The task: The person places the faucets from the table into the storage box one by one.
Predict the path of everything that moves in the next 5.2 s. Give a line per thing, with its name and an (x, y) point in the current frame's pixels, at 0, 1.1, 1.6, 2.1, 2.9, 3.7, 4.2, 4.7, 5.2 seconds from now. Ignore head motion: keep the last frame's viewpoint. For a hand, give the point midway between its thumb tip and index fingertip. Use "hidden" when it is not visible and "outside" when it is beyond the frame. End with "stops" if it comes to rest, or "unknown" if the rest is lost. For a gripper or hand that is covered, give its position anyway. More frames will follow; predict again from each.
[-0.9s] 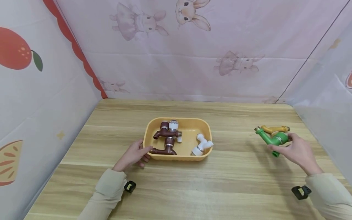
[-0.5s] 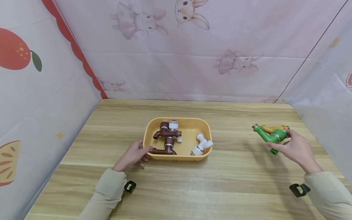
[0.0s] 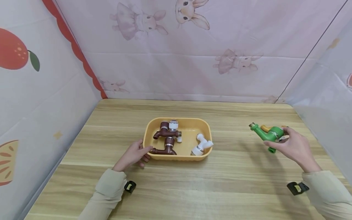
green faucet: (268, 136) (260, 132) (256, 128) (250, 124) (237, 122) (220, 122) (212, 121) (203, 123) (197, 128)
right hand: (270, 136) (260, 131) (255, 127) (250, 123) (237, 120) (220, 120) (212, 119) (202, 122) (196, 126)

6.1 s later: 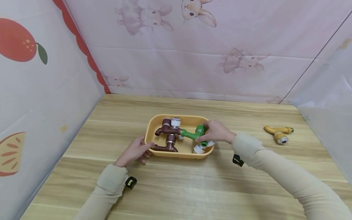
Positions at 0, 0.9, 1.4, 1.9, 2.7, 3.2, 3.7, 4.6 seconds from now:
green faucet: (197, 136) (192, 142) stops
right hand: (196, 135) (203, 126) (214, 129) (223, 131) (234, 133) (259, 127) (279, 125) (288, 129)

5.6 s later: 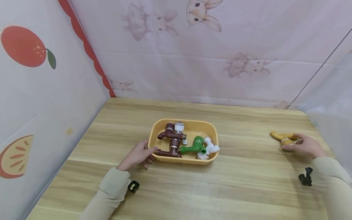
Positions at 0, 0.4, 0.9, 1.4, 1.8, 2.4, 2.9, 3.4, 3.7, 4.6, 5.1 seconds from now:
yellow faucet: (285, 139) (285, 138) (285, 138) (286, 137) (288, 137) (291, 134) (290, 128) (286, 120) (284, 117) (274, 111) (265, 111)
right hand: (285, 141) (283, 141) (284, 141) (286, 140) (289, 137) (293, 135) (292, 129) (291, 123) (289, 120) (280, 115) (274, 114)

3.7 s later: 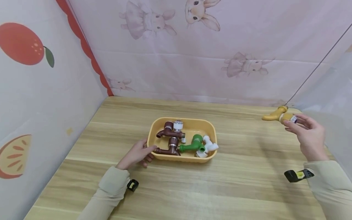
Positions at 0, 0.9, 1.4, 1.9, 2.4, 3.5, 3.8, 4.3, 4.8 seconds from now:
yellow faucet: (281, 116) (271, 110) (263, 110) (255, 110) (246, 111) (212, 127) (208, 130) (201, 132) (198, 134)
right hand: (286, 118) (277, 113) (271, 113) (264, 112) (254, 112) (218, 122) (214, 124) (207, 126) unknown

